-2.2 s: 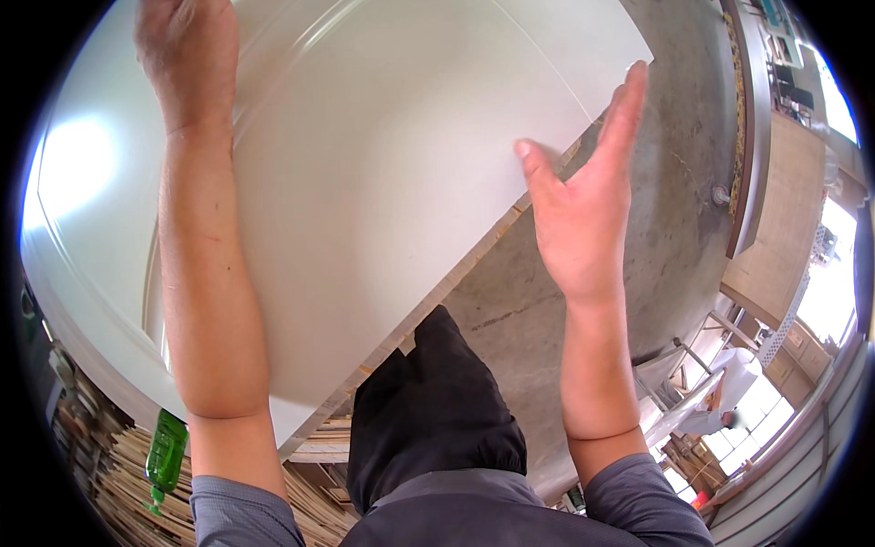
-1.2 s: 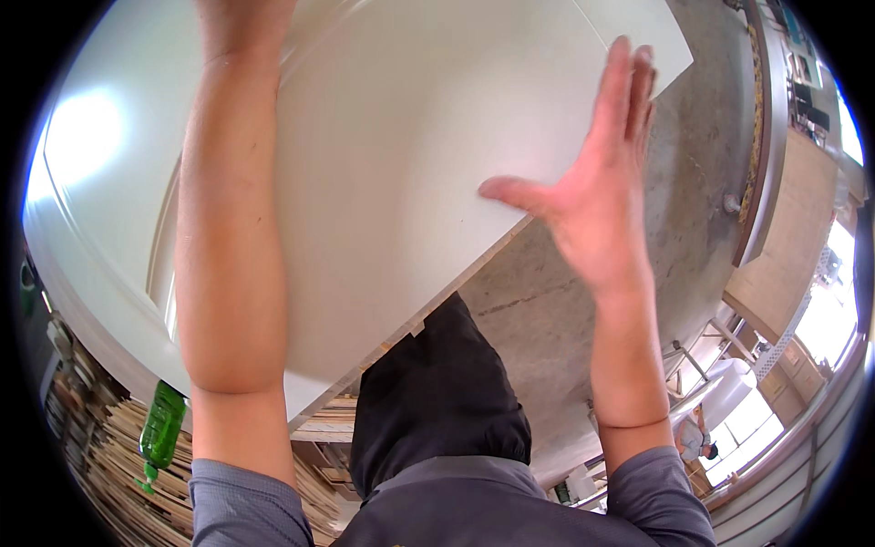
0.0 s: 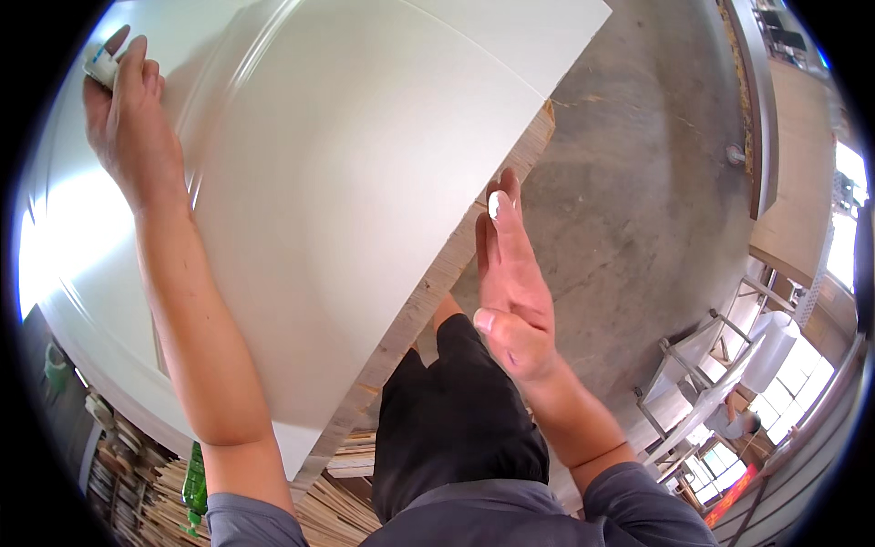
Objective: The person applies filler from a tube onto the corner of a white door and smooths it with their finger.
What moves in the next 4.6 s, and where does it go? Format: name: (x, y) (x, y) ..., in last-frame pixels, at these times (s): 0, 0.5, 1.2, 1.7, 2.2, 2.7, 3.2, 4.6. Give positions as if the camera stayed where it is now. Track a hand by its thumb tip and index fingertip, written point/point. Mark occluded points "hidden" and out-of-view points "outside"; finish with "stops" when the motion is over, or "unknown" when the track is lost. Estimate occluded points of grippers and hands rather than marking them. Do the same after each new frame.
left hand: (139, 41)/(137, 32) (135, 45)/(131, 36) (136, 46)/(132, 36) (134, 41)/(130, 34) (143, 33)/(136, 26) (135, 44)/(131, 35) (130, 51)/(129, 45) (135, 44)/(130, 54)
right hand: (478, 320)/(487, 189) (439, 316)/(476, 180) (465, 292)/(468, 205) (455, 282)/(455, 197) (499, 247)/(488, 179) (483, 256)/(463, 194) (447, 304)/(420, 251) (467, 289)/(430, 245)

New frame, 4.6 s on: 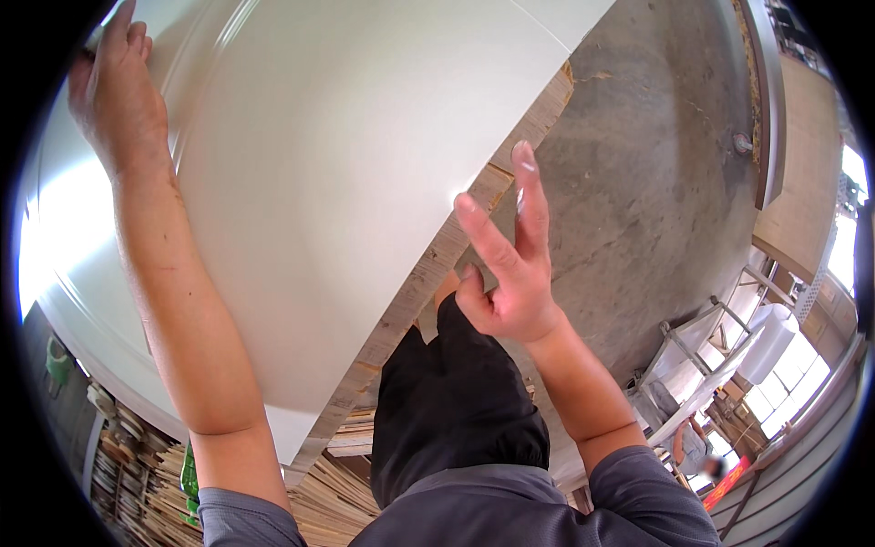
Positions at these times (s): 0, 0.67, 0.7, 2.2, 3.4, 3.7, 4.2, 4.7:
right hand: (483, 258)/(448, 206) (462, 260)/(425, 225) (463, 255)/(429, 219) (437, 191)/(583, 96) (472, 150)/(573, 101) (412, 330)/(518, 197) (419, 337)/(547, 184) (388, 352)/(534, 251)

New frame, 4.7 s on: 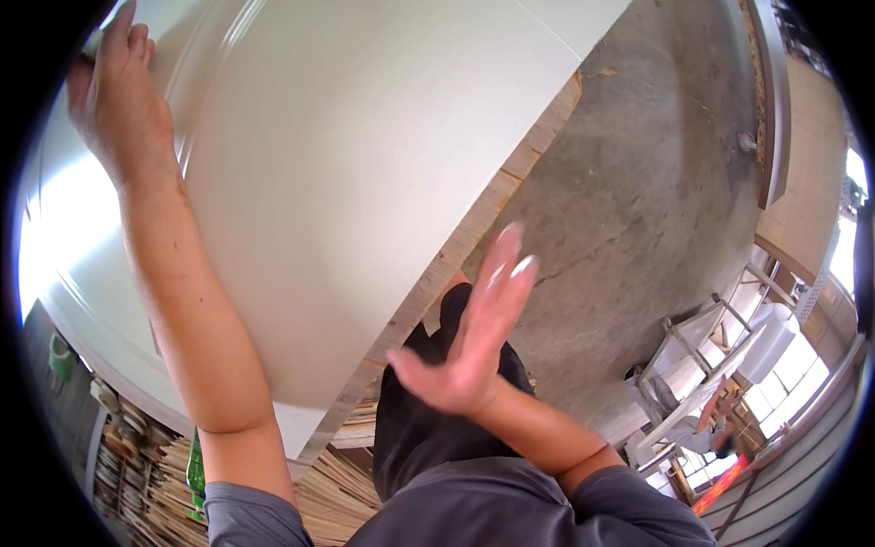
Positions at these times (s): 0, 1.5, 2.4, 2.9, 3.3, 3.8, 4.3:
left hand: (131, 12)/(123, 25) (139, 25)/(134, 11) unknown
right hand: (387, 354)/(532, 259) (609, 95)/(628, 2) (615, 75)/outside (602, 19)/outside (614, 12)/outside (614, 15)/outside outside

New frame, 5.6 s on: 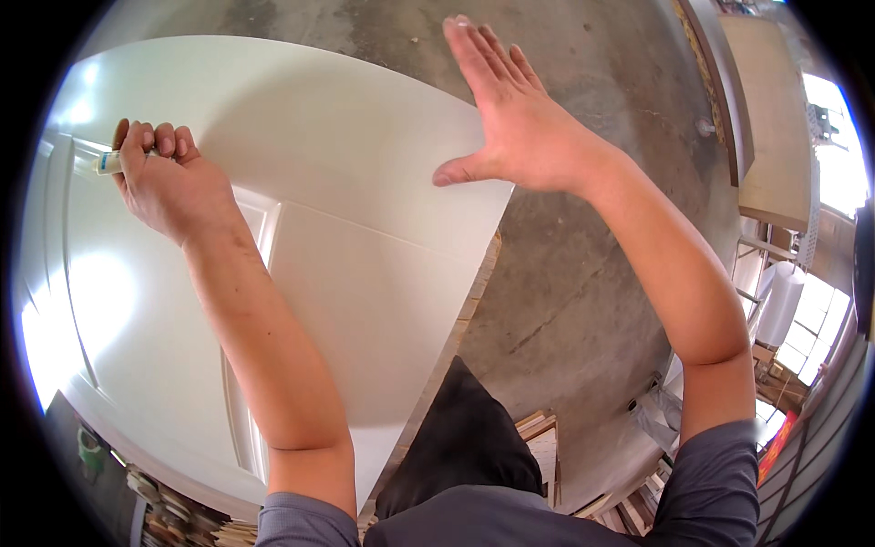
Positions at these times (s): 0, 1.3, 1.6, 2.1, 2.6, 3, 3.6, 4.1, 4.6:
small white filler tube: (113, 161) (129, 139) (128, 139) (124, 152) (135, 123) (163, 83) (472, 141) (470, 141) (244, 56)
left hand: (143, 130)/(133, 118) (164, 106)/(152, 96) (159, 110)/(151, 98) (153, 116)/(143, 110) (170, 94)/(163, 82) (201, 60)/(201, 42) (492, 165)/(477, 146) (491, 161)/(474, 149) (221, 42)/(277, 8)
right hand: (436, 170)/(457, 24) (472, 126)/(501, 27) (474, 77)/outside (526, 16)/outside (555, 210)/(562, 145) (509, 237)/(500, 170) (532, 252)/(512, 126) (530, 255)/(509, 134) (568, 218)/(556, 147)

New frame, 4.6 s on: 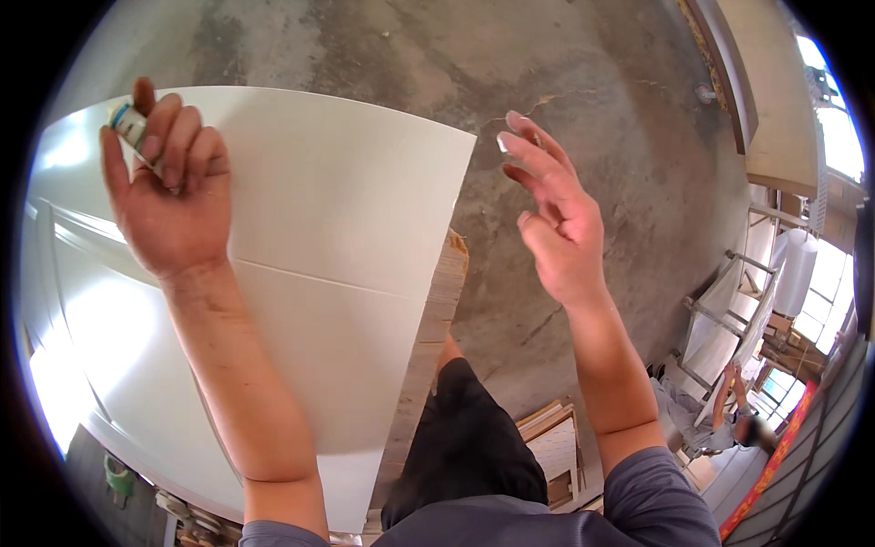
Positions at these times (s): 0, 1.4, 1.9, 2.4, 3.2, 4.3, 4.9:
right hand: (535, 221)/(507, 140) (538, 195)/(480, 143) (539, 198)/(481, 148) (533, 196)/(481, 153) (524, 209)/(478, 157) (512, 216)/(462, 165) (509, 222)/(463, 164)

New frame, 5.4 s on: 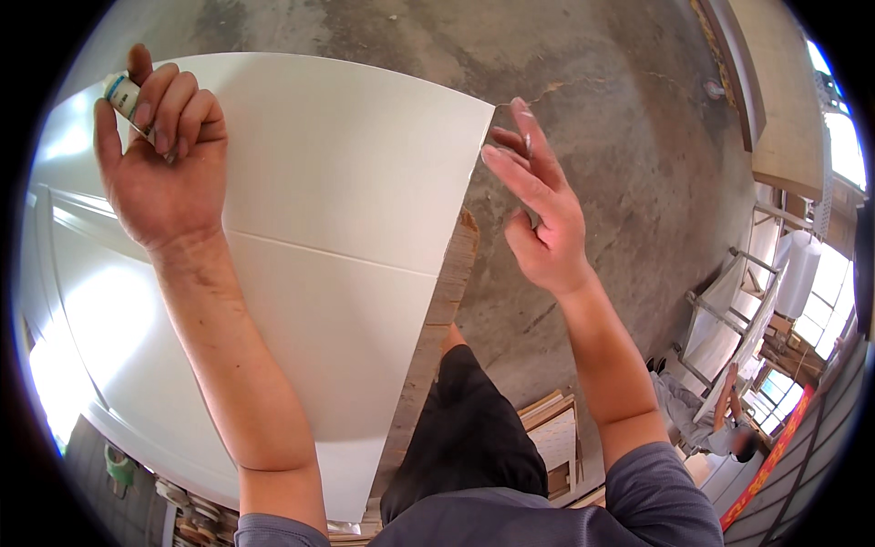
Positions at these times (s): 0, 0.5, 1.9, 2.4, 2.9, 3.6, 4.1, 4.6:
right hand: (522, 207)/(477, 154) (530, 184)/(489, 120) (514, 219)/(471, 159) (521, 208)/(475, 151) (519, 217)/(476, 167) (517, 227)/(467, 176) (508, 232)/(470, 184) (514, 223)/(470, 184)

